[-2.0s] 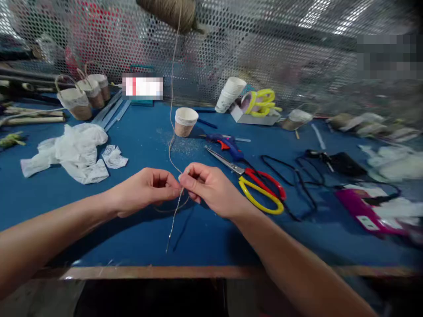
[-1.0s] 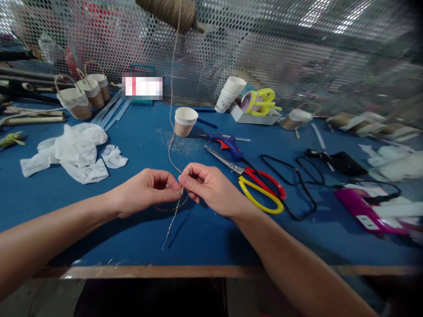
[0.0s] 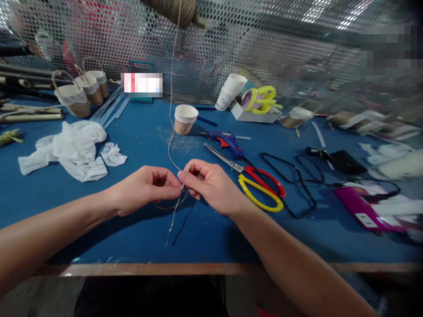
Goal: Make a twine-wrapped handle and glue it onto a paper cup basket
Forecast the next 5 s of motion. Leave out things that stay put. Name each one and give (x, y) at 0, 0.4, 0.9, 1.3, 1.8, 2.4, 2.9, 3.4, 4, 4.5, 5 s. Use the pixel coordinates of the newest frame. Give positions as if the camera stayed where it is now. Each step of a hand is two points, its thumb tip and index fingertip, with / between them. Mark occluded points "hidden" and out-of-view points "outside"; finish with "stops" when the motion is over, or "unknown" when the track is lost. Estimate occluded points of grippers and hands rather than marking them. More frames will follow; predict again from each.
right hand: (177, 174)/(186, 181) (173, 176)/(187, 184) (176, 174)/(183, 182) (176, 174)/(184, 183) (175, 176)/(180, 183) (175, 174)/(186, 185) (175, 178)/(179, 185) (177, 175)/(186, 184) (175, 182)/(183, 188) (175, 177)/(185, 186) (174, 177)/(181, 185)

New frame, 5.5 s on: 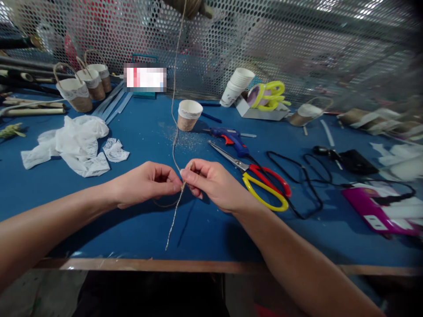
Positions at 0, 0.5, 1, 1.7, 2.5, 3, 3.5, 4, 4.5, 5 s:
thin twine-wrapped wire handle: (179, 198) (177, 197) (178, 197) (179, 197) (178, 195) (178, 196) (178, 195) (178, 197) (182, 190) (183, 182)
left hand: (183, 187)/(177, 192) (183, 183)/(175, 192) (186, 188)/(177, 191) (187, 187)/(175, 191) (184, 188)/(173, 191) (186, 188)/(177, 190) (183, 188)/(176, 192) (186, 186)/(173, 190) (186, 184)/(180, 187) (189, 173)/(179, 179)
right hand: (180, 171)/(187, 181) (178, 171)/(187, 180) (178, 173)/(185, 180) (177, 172)/(183, 179) (177, 170)/(186, 181) (179, 169)/(187, 179) (177, 170)/(186, 180) (177, 170)/(187, 180) (181, 167)/(189, 176) (182, 158)/(190, 168)

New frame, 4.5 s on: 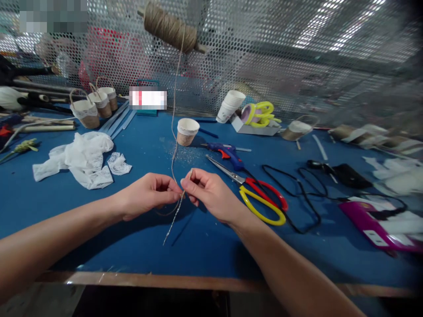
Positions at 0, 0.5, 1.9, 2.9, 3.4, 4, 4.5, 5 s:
left hand: (184, 197)/(178, 200) (187, 186)/(178, 192) (188, 190)/(177, 195) (187, 193)/(178, 196) stops
right hand: (180, 180)/(187, 190) (181, 172)/(188, 181) (179, 178)/(187, 184) (181, 179)/(187, 185) (178, 178)/(186, 186) (179, 179)/(185, 186) (175, 180)/(184, 189) (178, 176)/(187, 186)

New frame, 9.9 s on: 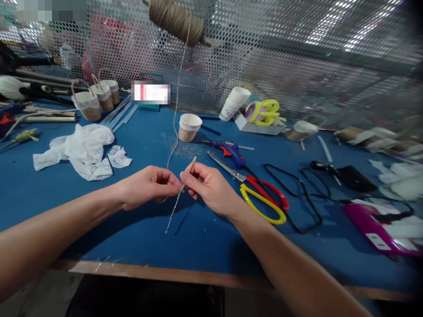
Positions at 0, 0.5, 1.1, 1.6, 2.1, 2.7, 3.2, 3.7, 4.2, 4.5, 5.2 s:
left hand: (184, 189)/(178, 194) (185, 190)/(176, 192) (185, 188)/(178, 190) (182, 182)/(174, 186) (180, 182)/(174, 187) stops

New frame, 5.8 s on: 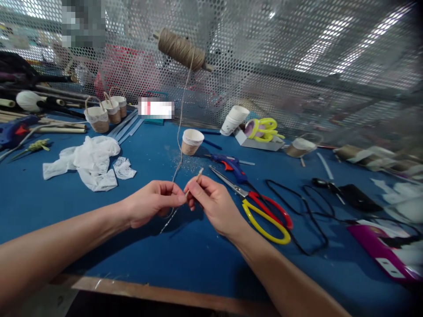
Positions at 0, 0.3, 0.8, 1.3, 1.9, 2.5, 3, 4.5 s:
left hand: (191, 196)/(179, 201) (191, 196)/(180, 202) (190, 190)/(180, 198) (189, 199)/(183, 201) (186, 201)/(178, 202) (187, 202)/(180, 204) stops
right hand: (188, 181)/(188, 192) (187, 182)/(187, 193) (183, 187)/(182, 189) (190, 183)/(192, 188) (186, 184)/(189, 191) (184, 185)/(188, 193) (183, 184)/(190, 196) (180, 186)/(187, 198)

